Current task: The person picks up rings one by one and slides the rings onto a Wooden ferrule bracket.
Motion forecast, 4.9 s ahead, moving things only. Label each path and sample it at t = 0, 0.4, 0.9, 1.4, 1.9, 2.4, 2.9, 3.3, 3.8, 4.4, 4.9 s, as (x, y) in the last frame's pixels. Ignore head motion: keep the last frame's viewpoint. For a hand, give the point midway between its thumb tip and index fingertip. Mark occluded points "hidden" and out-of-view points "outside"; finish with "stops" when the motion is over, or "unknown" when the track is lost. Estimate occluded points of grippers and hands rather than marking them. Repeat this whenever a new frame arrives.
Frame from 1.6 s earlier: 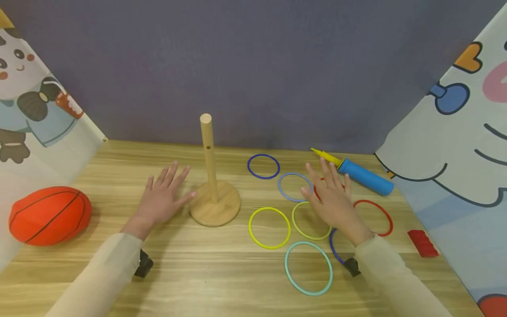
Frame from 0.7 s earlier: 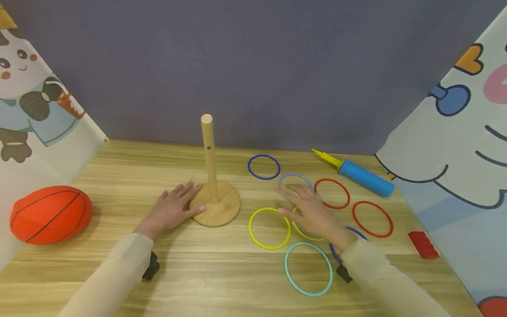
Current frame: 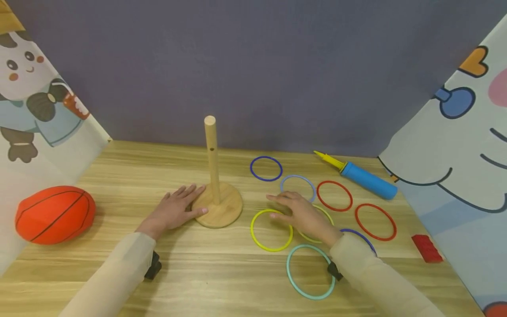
bright yellow plastic ring: (272, 230) (272, 230) (272, 231) (272, 232) (272, 233) (273, 228) (267, 208) (262, 178) (230, 129) (221, 131) (222, 165)
right hand: (271, 208) (270, 213) (268, 214) (267, 214) (270, 214) (275, 207) (277, 187) (277, 156) (252, 107) (241, 114) (239, 149)

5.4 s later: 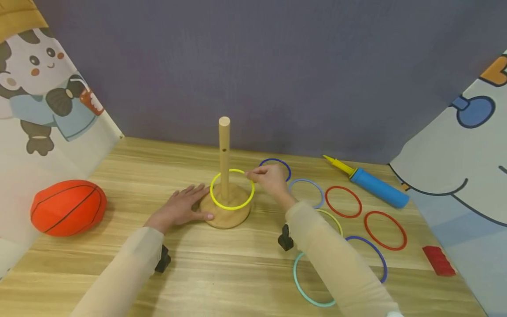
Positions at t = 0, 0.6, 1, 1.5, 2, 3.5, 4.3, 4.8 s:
bright yellow plastic ring: (232, 189) (229, 200) stops
right hand: (248, 176) (243, 187) (241, 190) (240, 187) (255, 187) (330, 246) (327, 258) (326, 260)

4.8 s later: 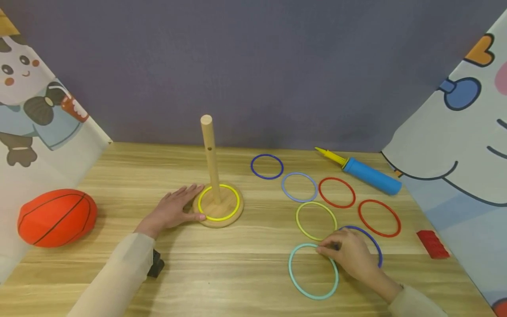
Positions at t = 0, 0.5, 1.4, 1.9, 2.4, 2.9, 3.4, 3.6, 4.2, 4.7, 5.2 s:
turquoise plastic ring: (314, 271) (309, 265) (291, 234) (275, 191) (238, 139) (213, 136) (216, 177) (218, 185) (218, 201) stops
right hand: (321, 252) (316, 245) (304, 214) (291, 169) (260, 118) (234, 120) (234, 163) (235, 173) (233, 187) (231, 188) (238, 188)

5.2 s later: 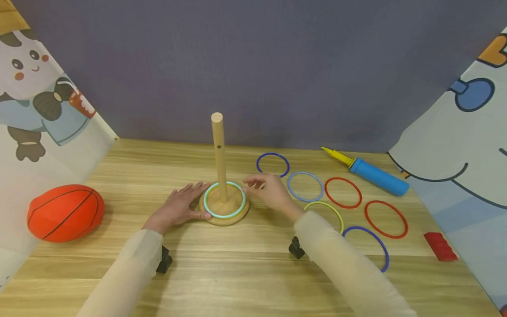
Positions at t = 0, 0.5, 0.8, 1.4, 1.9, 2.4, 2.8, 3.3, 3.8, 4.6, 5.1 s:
large dark blue plastic ring: (365, 250) (365, 250) (365, 250) (365, 250) (365, 250) (365, 250) (366, 251) (368, 254) (361, 241) (316, 188) (274, 152)
right hand: (245, 186) (270, 190) (297, 195) (349, 210) (377, 228) (380, 237) (377, 237) (377, 237) (372, 222) (326, 165) (289, 129)

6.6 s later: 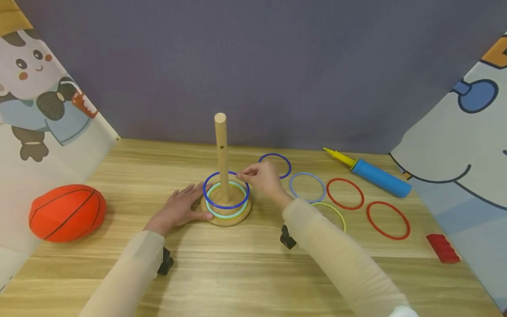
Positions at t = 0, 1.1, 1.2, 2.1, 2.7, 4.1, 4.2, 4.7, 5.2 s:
right hand: (240, 177) (237, 184) (237, 184) (269, 183) (331, 191) (397, 202) (395, 203) (392, 206) (394, 207)

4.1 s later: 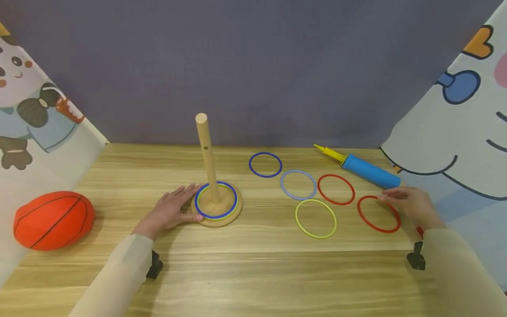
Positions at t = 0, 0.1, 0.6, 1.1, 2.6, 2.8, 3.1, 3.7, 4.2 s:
large red plastic ring: (379, 214) (379, 214) (379, 215) (377, 215) (361, 180) (354, 163) (338, 144) (275, 119) (223, 125)
right hand: (387, 196) (385, 197) (382, 201) (384, 201) (374, 163) (367, 146) (353, 125) (293, 100) (242, 104)

